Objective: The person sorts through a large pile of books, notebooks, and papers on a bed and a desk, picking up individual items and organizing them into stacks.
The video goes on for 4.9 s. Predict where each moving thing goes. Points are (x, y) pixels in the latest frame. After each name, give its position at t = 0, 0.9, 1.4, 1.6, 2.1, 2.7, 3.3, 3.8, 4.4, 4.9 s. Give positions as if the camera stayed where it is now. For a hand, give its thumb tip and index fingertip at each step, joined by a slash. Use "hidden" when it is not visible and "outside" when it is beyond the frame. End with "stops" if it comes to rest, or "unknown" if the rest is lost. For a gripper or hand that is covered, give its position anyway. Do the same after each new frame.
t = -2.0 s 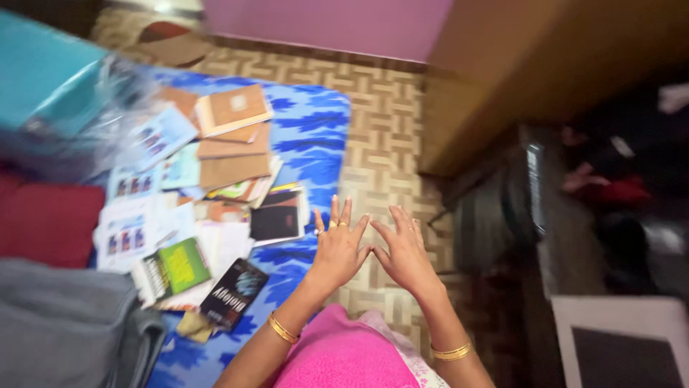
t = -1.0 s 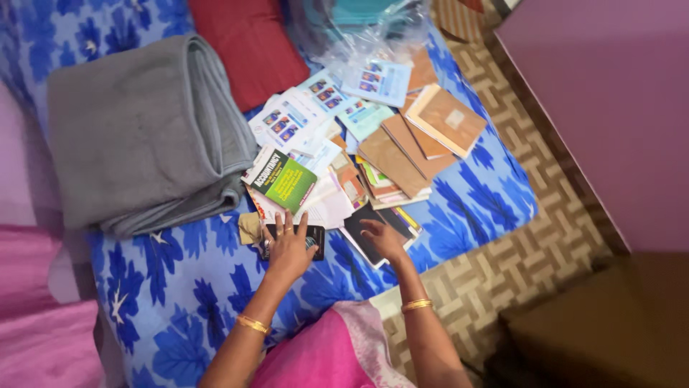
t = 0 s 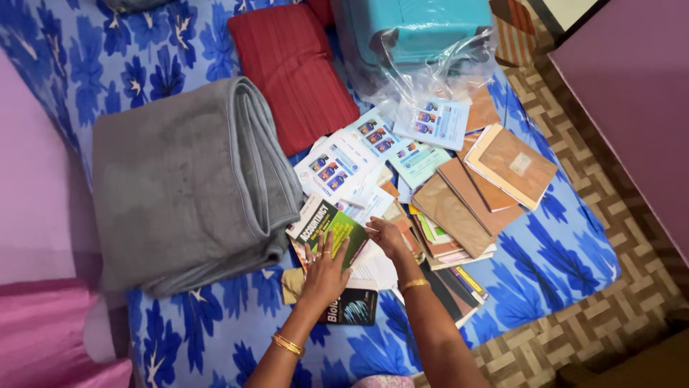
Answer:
white Zoology booklet: (333, 170) (329, 175) (335, 174) (355, 176) (383, 239) (372, 240) (385, 286) (423, 372) outside outside
thick light blue NEET book: hidden hidden hidden (388, 190) (427, 255) (363, 240) (379, 275) (418, 347) outside outside
left hand: (351, 271)/(346, 237) (342, 247)/(337, 216) (338, 247)/(332, 217) (340, 250)/(332, 221) (344, 230)/(325, 203) (336, 248)/(338, 231) (335, 258)/(345, 254) (379, 323)/(388, 315) outside outside
right hand: (371, 218)/(367, 214) (356, 193)/(360, 198) (355, 188)/(364, 188) (369, 196)/(381, 192) (414, 264)/(425, 250) (398, 259)/(408, 242) (416, 307)/(424, 291) outside/(460, 378) outside outside

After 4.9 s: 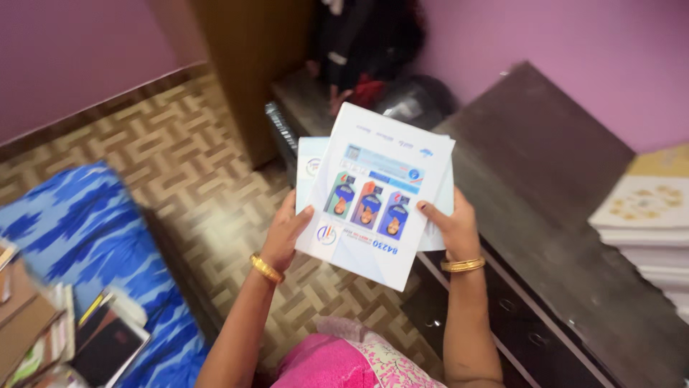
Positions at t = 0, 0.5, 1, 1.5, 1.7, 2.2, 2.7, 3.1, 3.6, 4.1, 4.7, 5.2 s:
white Zoology booklet: (375, 196) (474, 178) (466, 160) (470, 165) (470, 165) (470, 165) (470, 165) (470, 165) (474, 166) (541, 106) (472, 153) (472, 153)
thick light blue NEET book: (374, 194) (487, 174) (486, 153) (477, 162) stops
white sock-like dusting cloth: hidden outside outside (669, 315) (608, 214) (509, 105) (480, 116) (527, 129) (491, 177) (626, 187) (477, 135) (533, 134)
left hand: (311, 209)/(312, 189) (422, 157)/(416, 142) (460, 160)/(458, 133) (460, 156)/(463, 131) (456, 147)/(459, 131) (456, 142)/(455, 120) (463, 145)/(456, 104) (446, 148)/(451, 123) (455, 132)/(454, 116) (392, 55)/(415, 63) (443, 145)/(439, 119) (444, 150)/(440, 122)
right hand: (420, 203)/(430, 180) (519, 201)/(528, 193) (609, 269)/(648, 271) (628, 322)/(638, 304) (565, 241)/(570, 225) (478, 137)/(484, 120) (437, 161)/(436, 142) (485, 156)/(500, 138) (464, 212)/(461, 187) (594, 177)/(598, 171) (429, 171)/(438, 157) (489, 155)/(510, 139)

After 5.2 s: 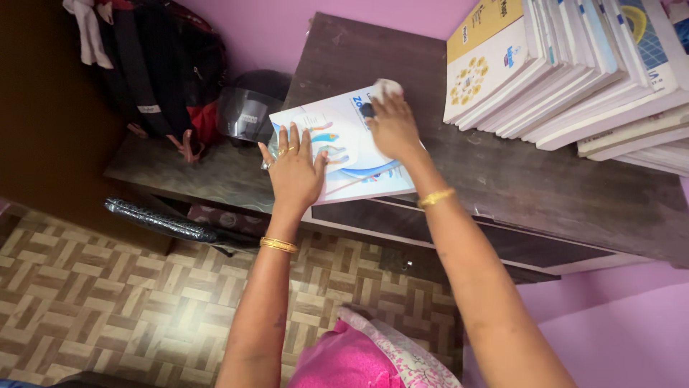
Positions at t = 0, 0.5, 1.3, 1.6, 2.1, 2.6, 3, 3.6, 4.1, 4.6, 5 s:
white Zoology booklet: (344, 138) (344, 138) (344, 126) (349, 70) (329, 64) stops
thick light blue NEET book: (355, 178) (355, 178) (355, 178) (355, 178) (355, 178) (355, 178) (355, 178) (357, 153) (384, 121) (370, 149) (370, 149)
white sock-like dusting cloth: (382, 97) (324, 121) (416, 133) (399, 91) (393, 114) (307, 129) (394, 115) (330, 165) (449, 143) (339, 155) (365, 100)
left hand: (326, 152)/(304, 128) (328, 150)/(302, 124) (317, 146)/(266, 124) (307, 155)/(268, 126) (301, 157)/(279, 128) (297, 146)/(276, 125) (305, 149)/(282, 130) (256, 137)/(253, 122) (263, 140)/(263, 124) (304, 153)/(301, 138) (301, 152)/(300, 139)
right hand: (366, 122)/(372, 96) (322, 157)/(311, 135) (404, 119)/(407, 113) (395, 75)/(401, 75) (392, 130)/(394, 103) (301, 171)/(298, 153) (370, 141)/(382, 119) (336, 184)/(323, 167) (433, 121)/(444, 110) (333, 194)/(335, 163) (354, 131)/(357, 107)

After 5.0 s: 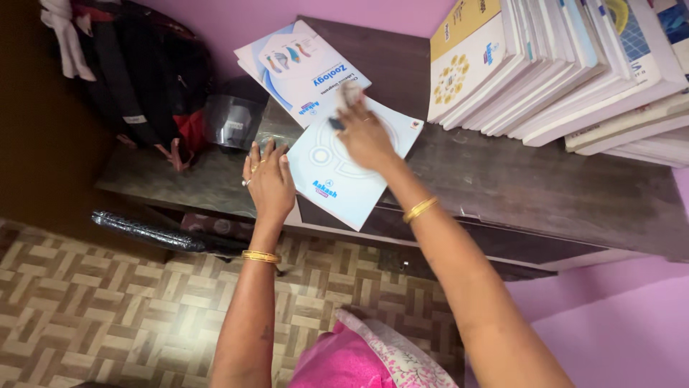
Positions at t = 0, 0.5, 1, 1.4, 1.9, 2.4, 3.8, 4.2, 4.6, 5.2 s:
thick light blue NEET book: (352, 157) (352, 157) (352, 157) (352, 157) (352, 157) (344, 152) (332, 151) (346, 160) (351, 160) (352, 114)
white sock-like dusting cloth: (346, 105) (318, 150) (392, 118) (482, 154) (551, 210) stops
left hand: (284, 157)/(283, 145) (283, 157)/(283, 143) (284, 153)/(284, 144) (281, 155)/(279, 149) (396, 209)/(364, 157) (365, 199)/(356, 185) (269, 132)/(282, 135) (311, 165)/(323, 155) (330, 222)/(351, 198) (334, 186)/(312, 152)
right hand: (337, 134)/(339, 112) (310, 195)/(308, 166) (368, 153)/(370, 132) (488, 182)/(474, 163) (420, 159)/(427, 131) (408, 159)/(423, 131) (428, 157)/(430, 132) (426, 158)/(429, 132) (380, 217)/(388, 159) (384, 148)/(388, 134)

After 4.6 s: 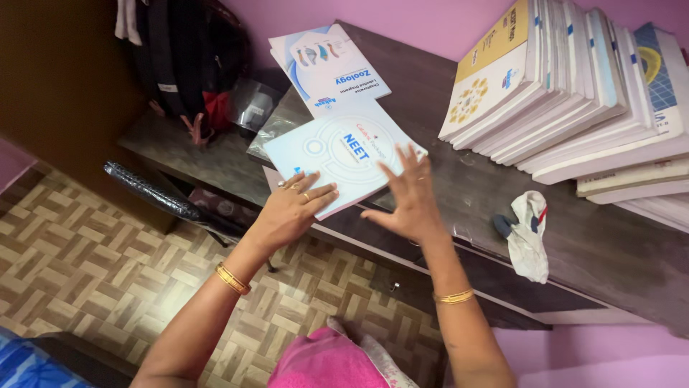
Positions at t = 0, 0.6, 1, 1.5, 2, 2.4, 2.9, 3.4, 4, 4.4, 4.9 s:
thick light blue NEET book: (344, 153) (354, 108) (348, 153) (342, 152) (348, 154) (341, 151) (341, 147) (340, 147) (341, 146) (350, 156) (349, 157)
left hand: (313, 210)/(337, 189) (315, 166)/(297, 127) (368, 189)/(354, 159) (380, 169)/(354, 161) (325, 130)/(328, 136) (304, 105)/(317, 119) (298, 100)/(314, 109) (295, 102)/(311, 111) (300, 101)/(317, 111) (321, 114)/(336, 126) (337, 213)/(363, 187)
right hand: (362, 214)/(380, 159) (377, 147)/(384, 135) (399, 165)/(376, 162) (432, 166)/(377, 160) (435, 159)/(432, 140) (436, 163)/(425, 144) (438, 164)/(422, 149) (439, 164)/(419, 151) (437, 164)/(418, 151) (434, 162)/(417, 152) (392, 170)/(394, 156)

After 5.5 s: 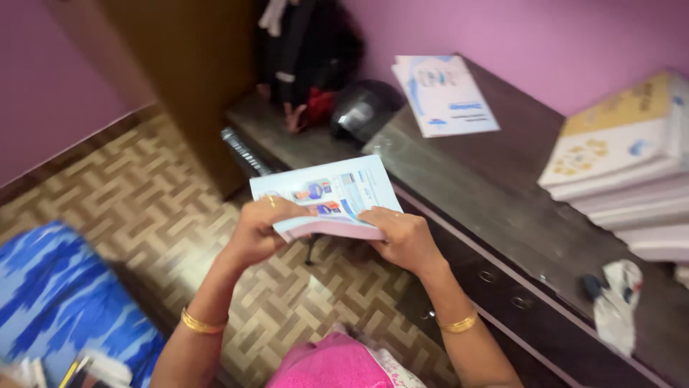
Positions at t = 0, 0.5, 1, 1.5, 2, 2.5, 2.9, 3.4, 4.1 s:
thick light blue NEET book: (326, 199) (229, 245) (222, 235) (228, 259) (266, 253) (327, 221) (432, 211) (580, 155) (635, 135)
left hand: (306, 233)/(309, 216) (127, 232)/(102, 218) (162, 264)/(151, 257) (221, 259)/(232, 248) (236, 246)/(251, 232) (301, 210)/(316, 197) (420, 183)/(434, 175) (557, 184)/(562, 157) (554, 207)/(587, 151)
right hand: (369, 234)/(363, 214) (252, 254)/(262, 237) (234, 251)/(242, 230) (227, 305)/(218, 284) (289, 226)/(297, 206) (311, 311)/(325, 267) (392, 288)/(404, 262) (580, 199)/(601, 197) (622, 156)/(667, 151)

